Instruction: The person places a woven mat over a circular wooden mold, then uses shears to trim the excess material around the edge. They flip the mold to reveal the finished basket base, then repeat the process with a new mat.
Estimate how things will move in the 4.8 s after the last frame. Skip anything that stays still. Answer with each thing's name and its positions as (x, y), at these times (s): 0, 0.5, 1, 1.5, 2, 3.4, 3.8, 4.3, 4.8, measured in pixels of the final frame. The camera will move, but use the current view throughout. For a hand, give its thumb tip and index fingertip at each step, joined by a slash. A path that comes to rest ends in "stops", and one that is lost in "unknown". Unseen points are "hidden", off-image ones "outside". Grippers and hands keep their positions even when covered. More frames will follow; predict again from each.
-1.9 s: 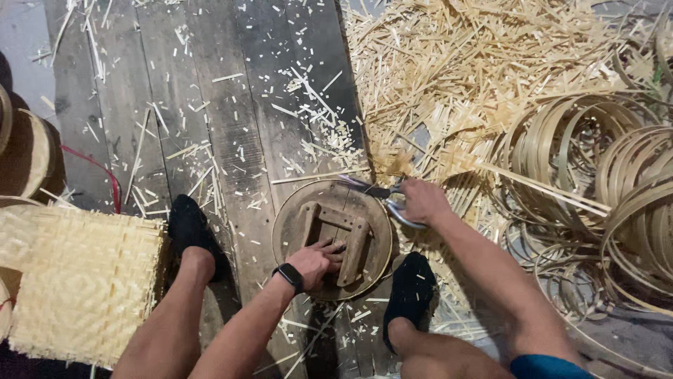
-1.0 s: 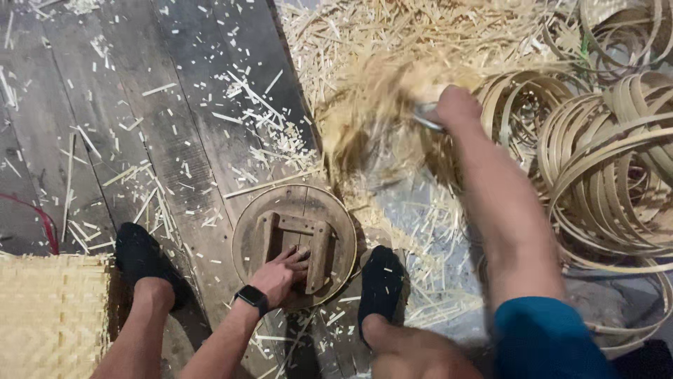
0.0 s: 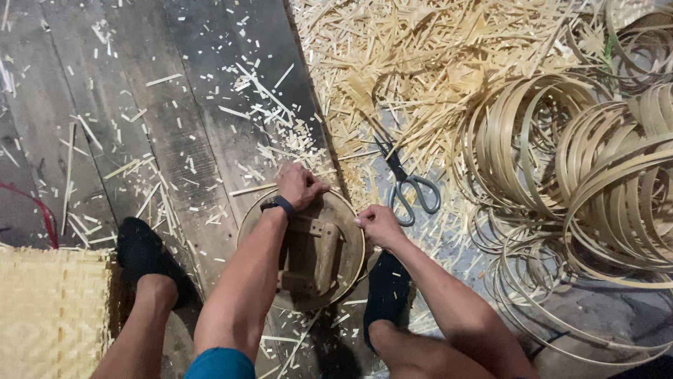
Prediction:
round wooden mold: (305, 248) (301, 254) (298, 254) (296, 222) (297, 229) (307, 244) (319, 244) (289, 234) (289, 234)
round woven basket tray: (305, 251) (304, 251) (303, 250) (301, 216) (302, 224) (200, 175) (131, 83) outside outside
square woven bamboo mat: (53, 313) (53, 313) (53, 313) (53, 313) (53, 313) (53, 313) (53, 313) (32, 329) (31, 342)
left hand: (327, 185)/(315, 184) (254, 214)/(249, 213) (244, 257)/(245, 260) (285, 274)/(281, 271) (274, 265)/(270, 260) (193, 235)/(206, 226) (188, 177)/(185, 164) (141, 315)/(93, 312) (134, 325)/(109, 334)
right hand: (355, 221)/(361, 220) (355, 242)/(358, 238) (353, 239)/(355, 236) (359, 230)/(360, 226) (353, 233)/(365, 215) (379, 245)/(362, 253) (386, 256)/(379, 264) (355, 275)/(346, 279) (358, 262)/(352, 262)

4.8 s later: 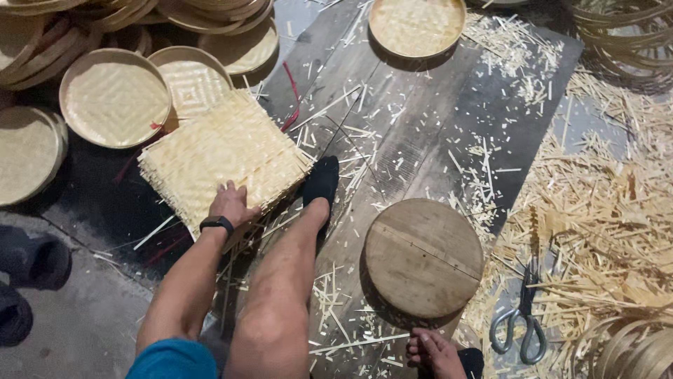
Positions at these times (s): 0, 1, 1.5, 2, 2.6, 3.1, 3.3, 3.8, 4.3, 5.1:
square woven bamboo mat: (224, 160) (304, 114) (432, 246) (432, 236) (434, 230) (425, 238) (411, 241) (433, 254) stops
bamboo hoop: hidden hidden hidden hidden hidden hidden hidden hidden outside (553, 283)
left hand: (259, 209)/(242, 199) (281, 153)/(282, 138) (367, 241)/(364, 230) (360, 227)/(350, 222) (374, 234)/(365, 234) (345, 227)/(329, 222) (345, 222)/(328, 213) (358, 211)/(337, 186) (439, 227)/(427, 194) (509, 276)/(532, 281)
right hand: (422, 331)/(412, 327) (447, 316)/(433, 321) (455, 285)/(459, 280) (412, 272)/(428, 250) (403, 272)/(417, 244) (421, 276)/(437, 251) (576, 346)/(621, 346) outside outside outside

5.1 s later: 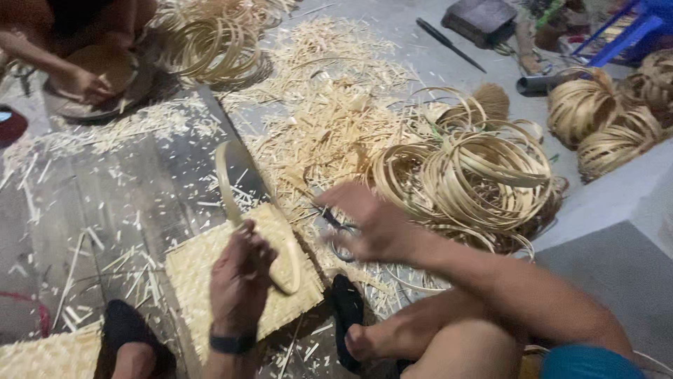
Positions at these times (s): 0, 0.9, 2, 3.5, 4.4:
bamboo hoop: (256, 216) (299, 312) (249, 217) (277, 288) (245, 255)
left hand: (232, 240)/(250, 227) (215, 222)/(236, 271) (165, 262)/(189, 265) (213, 239)/(225, 263) (153, 272)/(166, 285)
right hand: (327, 235)/(324, 192) (234, 272)/(233, 259) (251, 273)/(254, 267) (260, 220)/(289, 229) (307, 202)/(302, 220)

